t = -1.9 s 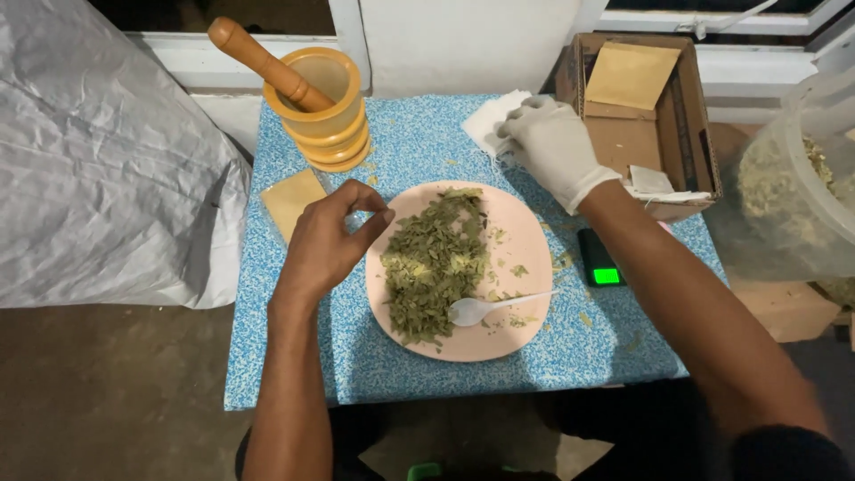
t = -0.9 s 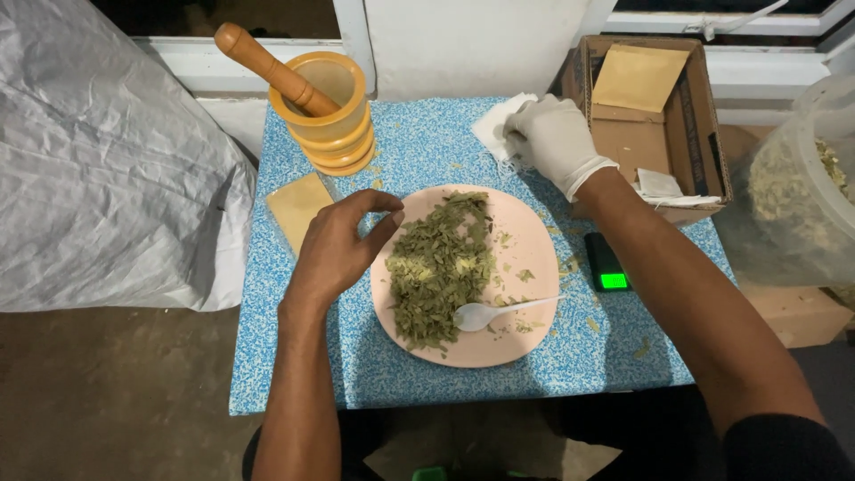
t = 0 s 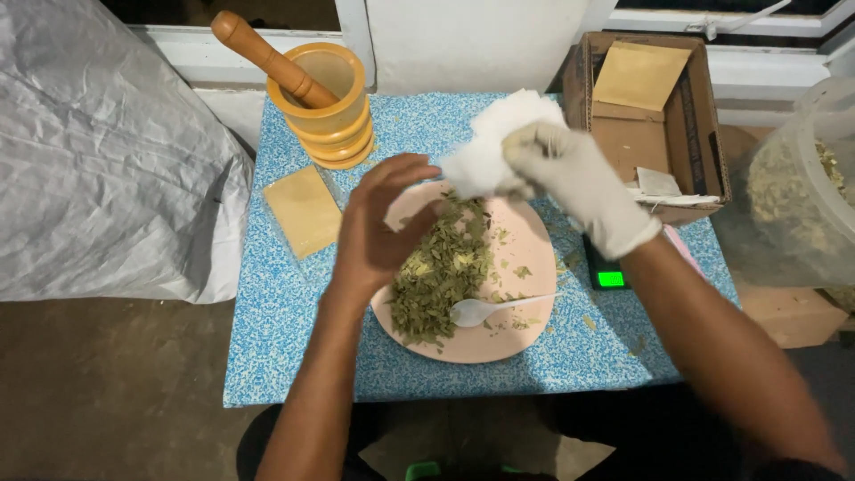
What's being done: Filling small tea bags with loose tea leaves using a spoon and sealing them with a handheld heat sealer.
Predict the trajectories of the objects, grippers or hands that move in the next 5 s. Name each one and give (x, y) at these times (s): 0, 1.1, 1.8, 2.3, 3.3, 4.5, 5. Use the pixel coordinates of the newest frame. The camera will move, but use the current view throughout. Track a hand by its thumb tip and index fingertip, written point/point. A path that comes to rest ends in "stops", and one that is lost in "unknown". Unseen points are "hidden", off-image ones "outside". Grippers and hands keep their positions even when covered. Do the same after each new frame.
small white tea bag: (476, 167) (482, 233) (471, 239) (473, 241) (415, 210) stops
white plastic spoon: (493, 307) (493, 307) (493, 307) (493, 307) (493, 307) (479, 339) (486, 309)
left hand: (441, 204)/(434, 167) (475, 226)/(484, 217) (492, 268)/(480, 205) (475, 259)/(481, 213) (437, 229)/(421, 185) stops
right hand: (505, 153)/(500, 152) (534, 214)/(511, 212) (493, 247)/(488, 228) (504, 231)/(487, 231) (511, 290)/(524, 282) (508, 328)/(503, 327) (511, 304)/(515, 301)

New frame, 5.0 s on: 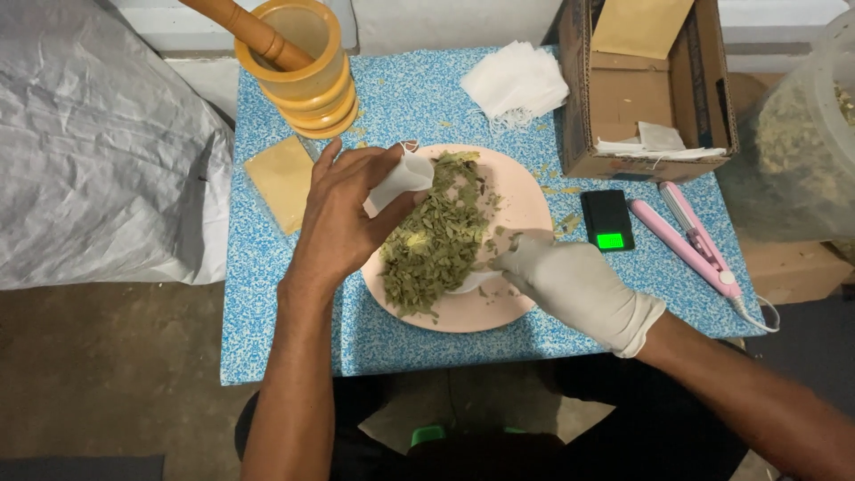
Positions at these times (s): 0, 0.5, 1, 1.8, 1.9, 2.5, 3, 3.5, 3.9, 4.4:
small white tea bag: (402, 180) (414, 187) (446, 207) (456, 214) (454, 215) (454, 211) (454, 206) (448, 204) (427, 184) (406, 174)
white plastic spoon: (480, 277) (511, 242) (547, 191) (523, 186) (520, 188) (500, 196) (486, 187) (487, 179) (517, 189) (481, 310)
left hand: (423, 195)/(407, 151) (431, 207)/(418, 162) (456, 230)/(454, 184) (472, 234)/(465, 193) (473, 233)/(465, 194) (470, 229)/(461, 191) (466, 222)/(457, 175) (462, 219)/(453, 173) (443, 202)/(435, 164) (420, 194)/(411, 138)
right hand: (505, 270)/(509, 267) (533, 238)/(540, 246) (587, 190)/(578, 183) (557, 177)/(554, 175) (554, 178)/(548, 173) (591, 151)/(567, 198) (572, 159)/(553, 196) (604, 128)/(577, 180) (569, 166)/(563, 190) (506, 300)/(497, 299)

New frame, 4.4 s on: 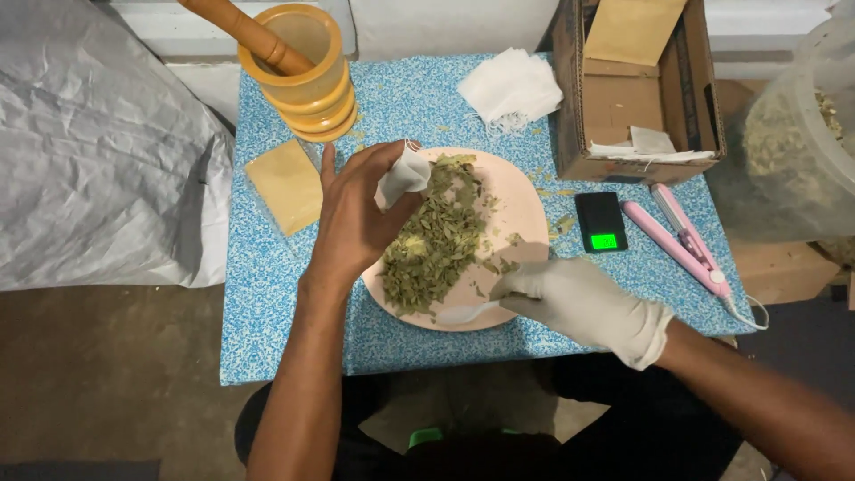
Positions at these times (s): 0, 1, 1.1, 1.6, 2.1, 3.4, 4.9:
white plastic spoon: (478, 310) (486, 259) (489, 255) (498, 243) (510, 286) (486, 281) (536, 221)
left hand: (419, 196)/(410, 142) (432, 209)/(424, 167) (433, 210)/(423, 169) (432, 211)/(422, 171) (429, 208)/(420, 164) (427, 208)/(420, 167) (424, 205)/(414, 161)
right hand: (503, 300)/(494, 300) (508, 261)/(514, 265) (507, 256)/(518, 262) (524, 244)/(535, 254) (536, 270)/(537, 276) (516, 275)/(519, 282) (558, 210)/(565, 216)

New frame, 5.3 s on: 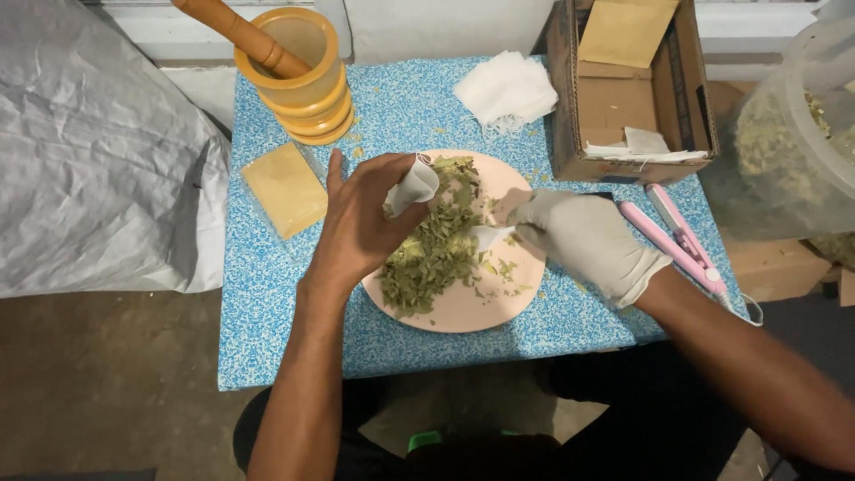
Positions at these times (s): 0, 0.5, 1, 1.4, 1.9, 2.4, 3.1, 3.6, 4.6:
small white tea bag: (413, 186) (416, 187) (446, 208) (454, 214) (456, 213) (449, 208) (441, 208) (416, 189) (425, 197)
white plastic spoon: (498, 232) (509, 226) (536, 174) (515, 181) (504, 189) (497, 169) (498, 169) (519, 266) (511, 230)
left hand: (429, 208)/(419, 165) (432, 211)/(421, 168) (457, 229)/(452, 183) (467, 233)/(461, 186) (472, 228)/(465, 186) (463, 224)/(455, 179) (463, 216)/(455, 173) (433, 203)/(426, 150) (445, 211)/(437, 168)
right hand: (519, 230)/(518, 233) (533, 216)/(528, 221) (574, 172)/(557, 164) (557, 173)/(542, 171) (605, 151)/(579, 184) (609, 152)/(579, 188) (605, 145)/(580, 174) (549, 250)/(532, 255) (537, 220)/(531, 231)

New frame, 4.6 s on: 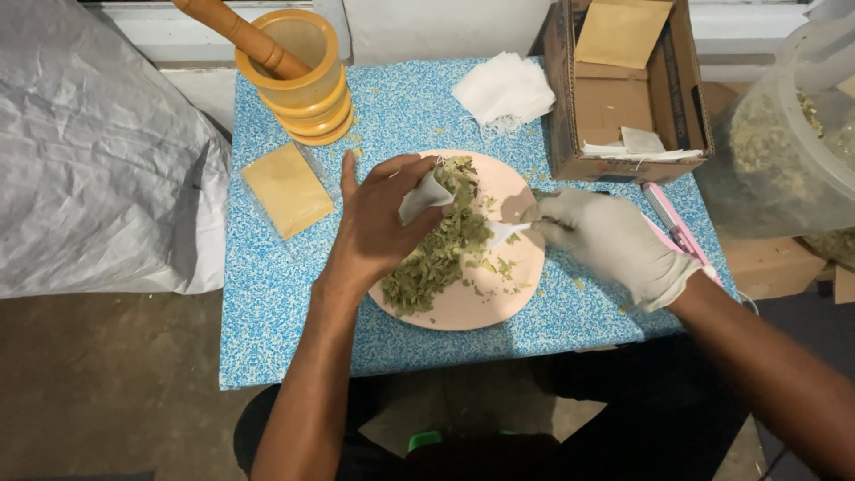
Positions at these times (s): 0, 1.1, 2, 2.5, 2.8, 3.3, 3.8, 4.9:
small white tea bag: (425, 196) (428, 199) (425, 201) (427, 203) (427, 202) (422, 202) (422, 200) (442, 215)
white plastic spoon: (509, 228) (503, 240) (503, 232) (507, 234) (503, 236) (501, 236) (526, 211) (530, 188)
left hand: (445, 210)/(436, 168) (446, 212)/(438, 168) (447, 212)/(438, 169) (446, 215)/(437, 171) (444, 215)/(439, 170) (440, 214)/(435, 170) (442, 214)/(433, 171) (453, 233)/(455, 185)
right hand: (535, 219)/(529, 230) (530, 232)/(530, 241) (528, 228)/(538, 237) (538, 233)/(544, 237) (530, 236)/(532, 244) (525, 234)/(535, 240) (559, 198)/(567, 218) (568, 188)/(551, 177)

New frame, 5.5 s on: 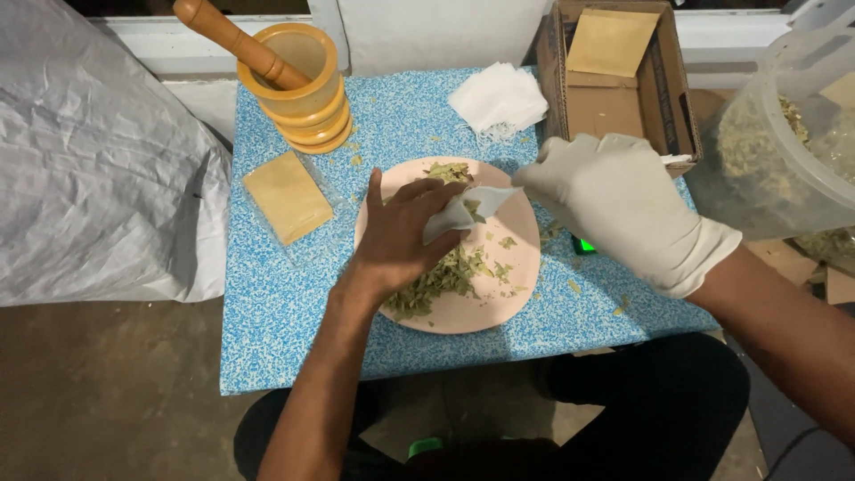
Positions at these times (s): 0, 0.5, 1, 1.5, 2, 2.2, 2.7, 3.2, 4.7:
small white tea bag: (450, 218) (439, 212) (452, 206) (458, 209) (456, 210) (456, 207) (447, 197) (415, 184) (436, 209)
white plastic spoon: (501, 195) (496, 163) (562, 114) (498, 164) (498, 170) (527, 154) (578, 123) (521, 250) (527, 206)
left hand: (463, 234)/(462, 189) (456, 220)/(452, 176) (467, 221)/(467, 175) (473, 225)/(471, 177) (470, 224)/(472, 177) (470, 223)/(471, 176) (459, 215)/(461, 166) (430, 196)/(426, 139) (448, 224)/(452, 174)
right hand: (581, 166)/(573, 200) (558, 145)/(533, 141) (533, 149)/(541, 140) (481, 186)/(484, 172) (484, 188)/(483, 176) (500, 177)/(502, 164) (531, 159)/(544, 143) (546, 235)/(550, 245) (564, 207)/(558, 201)

